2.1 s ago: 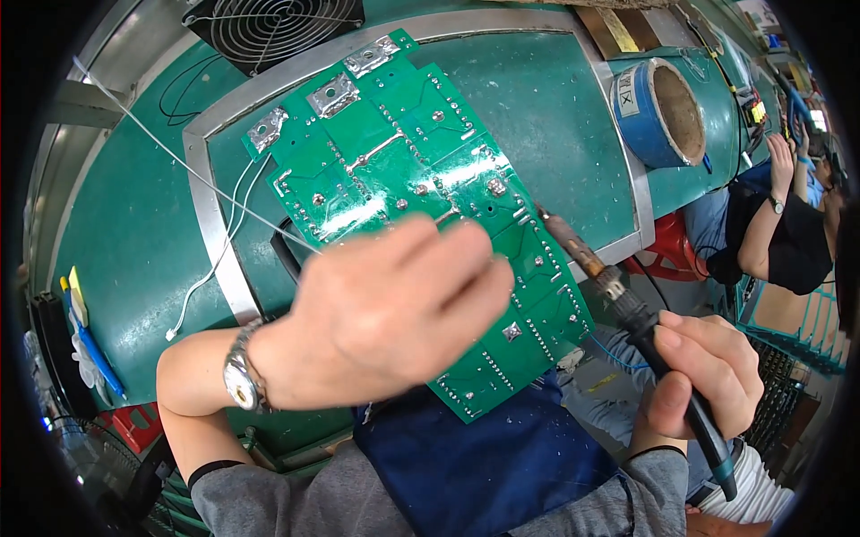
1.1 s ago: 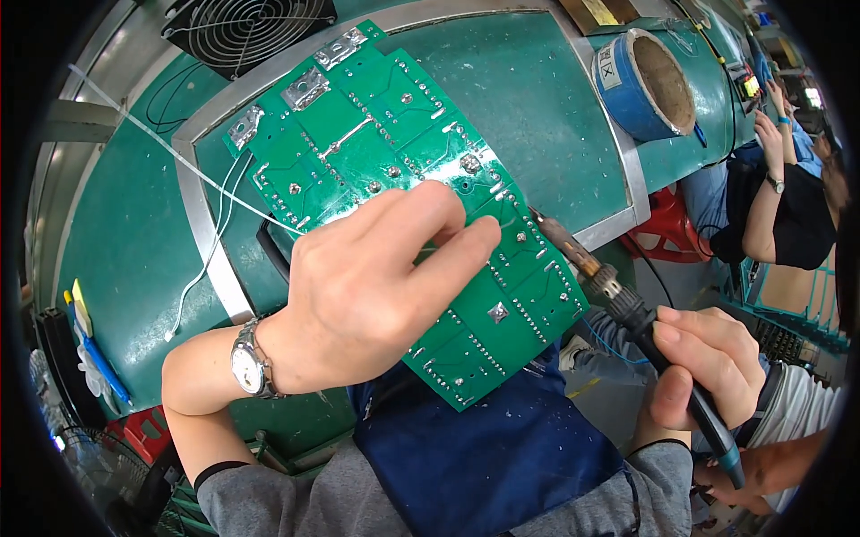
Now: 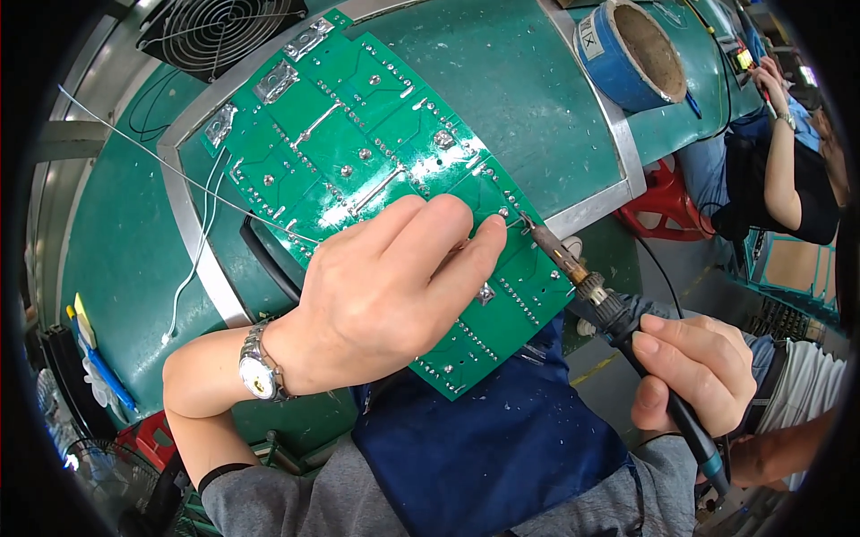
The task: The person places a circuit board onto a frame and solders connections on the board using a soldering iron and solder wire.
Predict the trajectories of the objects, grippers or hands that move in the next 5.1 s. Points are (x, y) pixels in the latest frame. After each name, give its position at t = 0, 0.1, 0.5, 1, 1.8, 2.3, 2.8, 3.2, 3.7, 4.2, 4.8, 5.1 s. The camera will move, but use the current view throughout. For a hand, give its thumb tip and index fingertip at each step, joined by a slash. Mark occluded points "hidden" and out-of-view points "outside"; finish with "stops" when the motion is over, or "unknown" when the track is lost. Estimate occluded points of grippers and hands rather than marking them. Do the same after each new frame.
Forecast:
soldering iron with black handle: (618, 318) (614, 325) (631, 340) (615, 349) (626, 363) (642, 370) (632, 378) (679, 313) (524, 89) (494, 77) (515, 112) (551, 123)
silver solder wire: (262, 220) (264, 221) (262, 249) (281, 239) (295, 250) (295, 260) (316, 253) (217, 195) (150, 162) (168, 158) (183, 158) (185, 159)
left hand: (442, 259)/(495, 224) (440, 260)/(497, 222) (446, 293)/(495, 266) (455, 285)/(515, 249) (478, 290)/(523, 271) (478, 306)/(530, 286) (479, 311)/(544, 292) (405, 205)/(462, 167) (304, 96)/(309, 74) (318, 97)/(323, 72) (346, 119)/(356, 88) (348, 119)/(358, 86)
right hand: (632, 374)/(645, 341) (625, 378)/(637, 344) (650, 394)/(658, 363) (621, 404)/(634, 370) (636, 405)/(646, 378) (652, 417)/(662, 389) (637, 424)/(648, 396) (695, 387)/(703, 340) (580, 118)/(563, 76) (548, 106)/(533, 64) (565, 143)/(557, 106) (604, 162)/(594, 124)

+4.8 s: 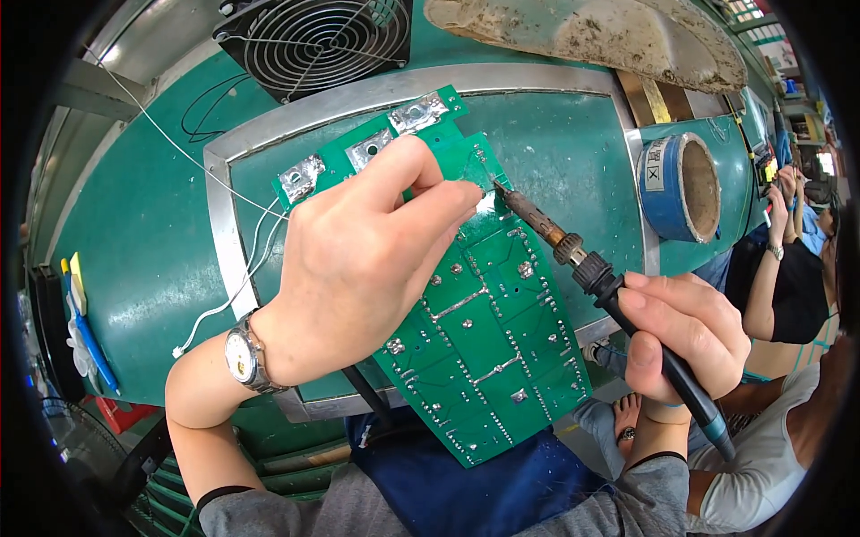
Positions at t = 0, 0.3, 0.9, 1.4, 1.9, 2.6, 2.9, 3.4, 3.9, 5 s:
soldering iron with black handle: (601, 282) (624, 298) (607, 303) (622, 330) (628, 346) (607, 325) (627, 346) (616, 355) (617, 355) (620, 382)
silver solder wire: (253, 201) (258, 207) (273, 209) (281, 225) (287, 235) (287, 232) (288, 244) (300, 237) (305, 238) (318, 264)
left hand: (440, 217)/(462, 194) (444, 220)/(468, 198) (457, 244)/(482, 221) (466, 269)/(491, 248) (460, 270)/(494, 247) (456, 257)/(484, 239) (455, 266)/(487, 245) (462, 286)/(503, 264) (468, 287)/(510, 266) (475, 314)/(517, 298)
right hand: (629, 320)/(634, 290) (649, 342)/(653, 309) (635, 347)/(641, 315) (653, 371)/(656, 340) (654, 395)/(659, 356) (636, 370)/(641, 339) (653, 397)/(659, 359) (636, 401)/(646, 370) (632, 399)/(643, 371) (626, 429)/(640, 402)

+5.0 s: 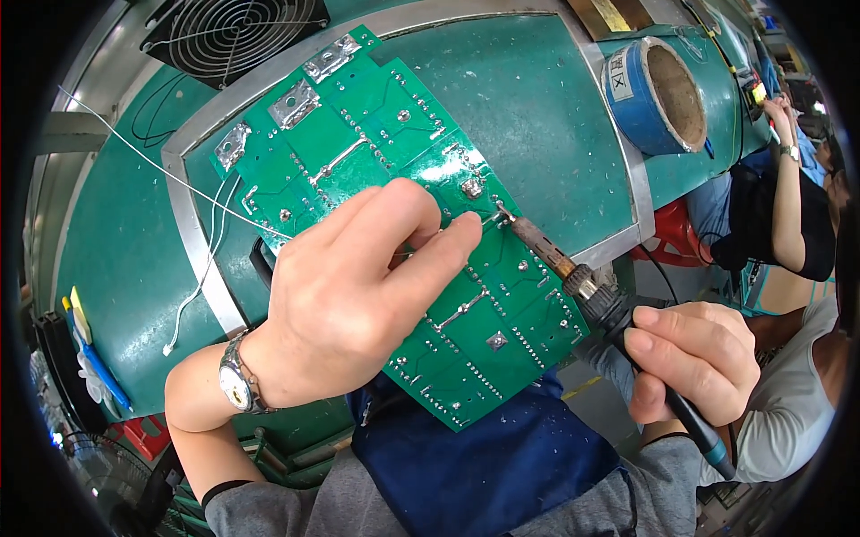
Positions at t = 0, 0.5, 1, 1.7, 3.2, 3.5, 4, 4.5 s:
soldering iron with black handle: (609, 310) (607, 304) (614, 324) (609, 319) (618, 350) (636, 360) (619, 364) (642, 381)
silver solder wire: (249, 222) (250, 222) (258, 223) (253, 231) (277, 256) (279, 270) (289, 262) (295, 280)
left hand: (427, 251)/(465, 222) (429, 252)/(468, 221) (447, 269)/(484, 241) (431, 260)/(469, 237) (461, 287)/(504, 266) (467, 303)/(509, 284) (480, 304)/(521, 285) (477, 330)/(522, 312)
right hand: (627, 370)/(638, 334) (637, 361)/(644, 327) (635, 374)/(643, 345) (639, 364)/(643, 334) (633, 397)/(642, 367) (659, 402)/(663, 381) (639, 411)/(645, 385) (659, 416)/(664, 396)

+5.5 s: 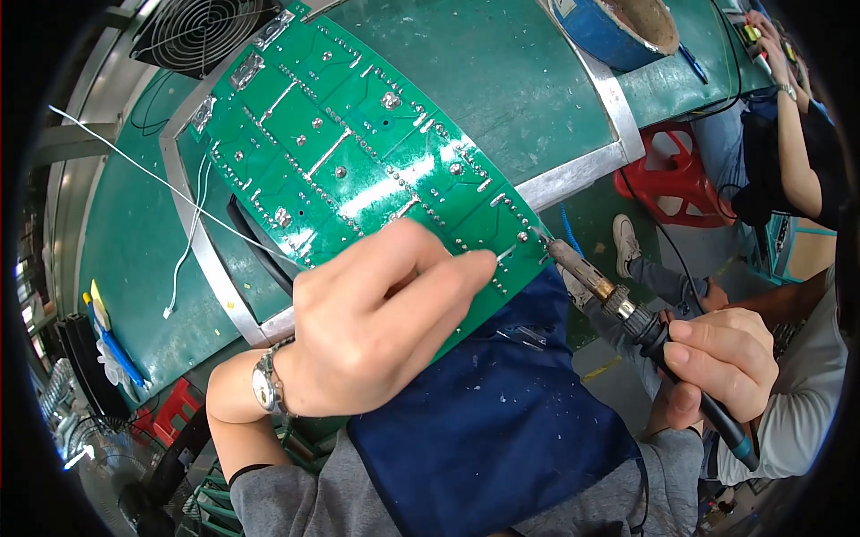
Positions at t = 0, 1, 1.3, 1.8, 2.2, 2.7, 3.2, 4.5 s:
soldering iron with black handle: (646, 332) (645, 345) (642, 351) (630, 350) (690, 309) (689, 85) (700, 103) (581, 126)
silver solder wire: (253, 243) (209, 239) (281, 234) (292, 229) (202, 213) (117, 187) (123, 201) (210, 231)
left hand: (454, 285)/(486, 263) (476, 329)/(512, 308) (481, 289)/(513, 270) (492, 284)/(531, 261) (367, 237)/(373, 211) (215, 149)/(211, 127) (189, 137)/(187, 124) (383, 253)/(392, 222)
right hand: (664, 385)/(671, 351) (662, 419)/(672, 373) (656, 419)/(666, 375) (640, 417)/(647, 382) (704, 381)/(716, 331) (715, 101)/(711, 76) (755, 155)/(728, 108) (637, 83)/(602, 94)

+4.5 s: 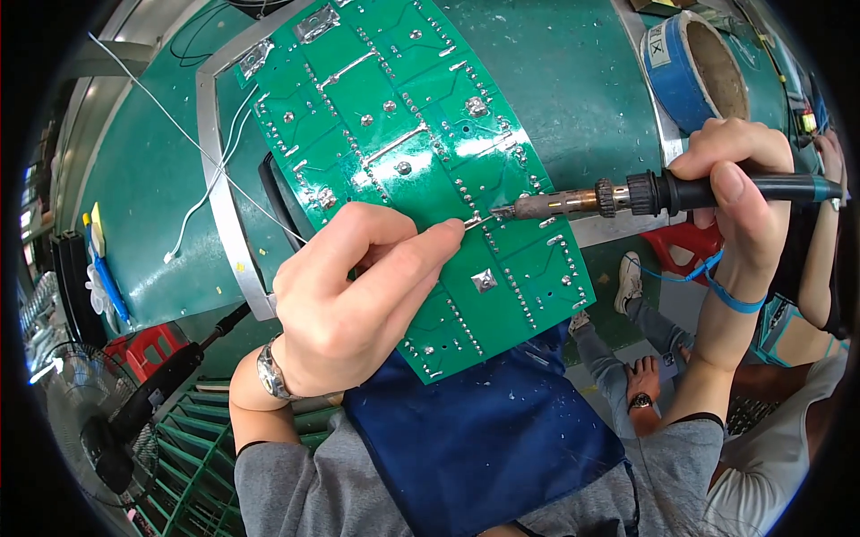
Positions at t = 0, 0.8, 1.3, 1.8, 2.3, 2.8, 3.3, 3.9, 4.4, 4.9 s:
soldering iron with black handle: (654, 193) (748, 202) (643, 276) (760, 168) (754, 219) (671, 303) (674, 291) (751, 160) (682, 144) (627, 111)
silver solder wire: (242, 191) (243, 211) (247, 193) (228, 209) (267, 245) (278, 253) (285, 243) (194, 156) (216, 130) (224, 131)
left hand: (424, 254)/(446, 230) (422, 262)/(439, 237) (439, 242)/(459, 222) (405, 247)/(421, 227) (451, 311)/(472, 295) (462, 328)/(495, 311) (466, 319)/(504, 305) (348, 194)/(356, 164) (362, 157)/(374, 130) (381, 164)/(390, 133)
right hand: (719, 177)/(680, 168) (783, 243)/(773, 208) (695, 302)/(682, 262) (781, 211)/(777, 182) (791, 263)/(779, 226) (732, 313)/(706, 282) (743, 291)/(711, 265) (781, 181)/(774, 162) (763, 153)/(718, 126) (693, 80)/(650, 91)

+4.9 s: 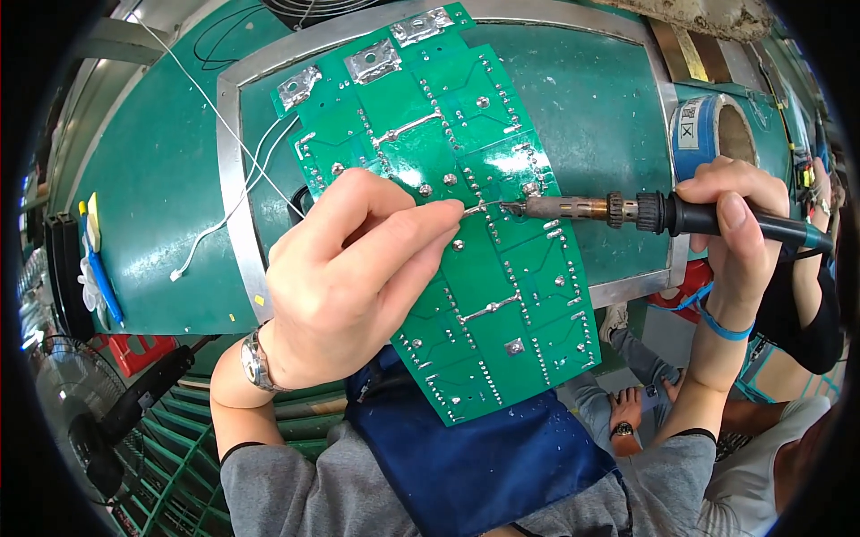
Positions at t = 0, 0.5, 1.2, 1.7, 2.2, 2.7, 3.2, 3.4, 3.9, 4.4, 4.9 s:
soldering iron with black handle: (661, 213) (687, 228) (774, 255) (685, 189) (632, 122) (762, 229) (763, 250) (766, 259) (730, 270) (683, 298) (591, 258)
silver solder wire: (263, 173) (248, 173) (236, 167) (209, 152) (236, 132) (182, 138) (151, 155) (158, 183) (170, 195) (186, 206) (212, 226)
left hand: (430, 231)/(450, 208) (416, 231)/(433, 203) (400, 220)/(412, 194) (366, 173)/(375, 143) (398, 147)/(413, 123) (318, 144)/(319, 116) (260, 150)/(256, 121) (266, 172)/(258, 150) (274, 175)/(265, 158) (295, 198)/(290, 181) (358, 274)/(359, 255)
right hand: (726, 203)/(684, 193) (751, 235)/(713, 207) (797, 289)/(794, 255) (755, 210)/(717, 169) (705, 104)/(656, 102) (785, 259)/(786, 217) (785, 279)/(782, 259) (789, 292)/(786, 269) (768, 323)/(754, 275) (745, 342)/(720, 288) (675, 266)/(630, 232)

